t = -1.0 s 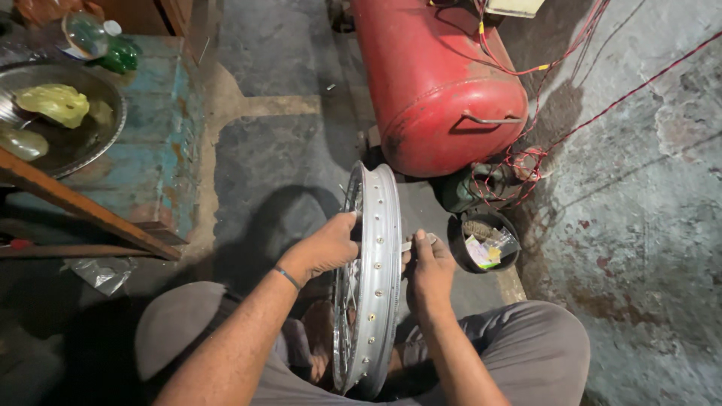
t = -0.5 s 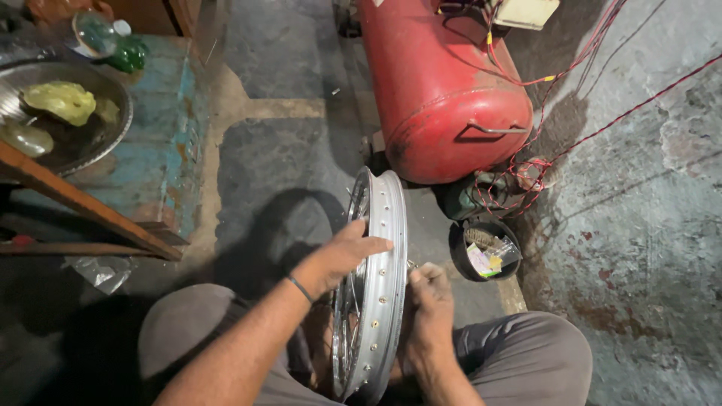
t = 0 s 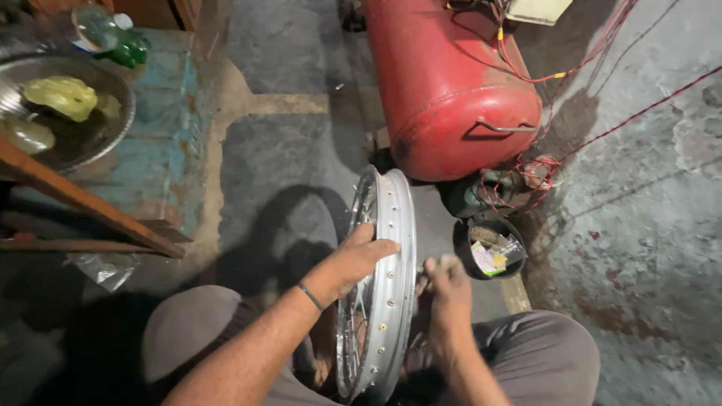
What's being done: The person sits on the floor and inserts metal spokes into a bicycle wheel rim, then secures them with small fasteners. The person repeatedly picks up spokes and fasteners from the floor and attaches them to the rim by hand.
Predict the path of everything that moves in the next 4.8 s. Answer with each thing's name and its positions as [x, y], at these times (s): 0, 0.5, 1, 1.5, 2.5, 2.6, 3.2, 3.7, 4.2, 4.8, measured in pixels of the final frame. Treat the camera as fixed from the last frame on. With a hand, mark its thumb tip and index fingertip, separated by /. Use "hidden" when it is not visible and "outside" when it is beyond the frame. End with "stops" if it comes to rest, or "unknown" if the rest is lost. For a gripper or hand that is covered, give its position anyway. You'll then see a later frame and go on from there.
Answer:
small metal spoke key: hidden hidden hidden hidden [434, 243] [437, 242] [401, 241] stops
left hand: [395, 245]/[401, 241] [393, 243]/[401, 236] [394, 243]/[406, 238] [395, 242]/[408, 234] [382, 254]/[389, 237] [381, 252]/[383, 233] [387, 256]/[391, 241] [387, 253]/[380, 232] [385, 253]/[379, 234] [388, 255]/[388, 240]
right hand: [423, 260]/[429, 263] [408, 223]/[403, 217] [423, 234]/[422, 241] [417, 243]/[411, 245] [431, 241]/[424, 247] [432, 241]/[426, 245] [390, 253]/[398, 237] stops

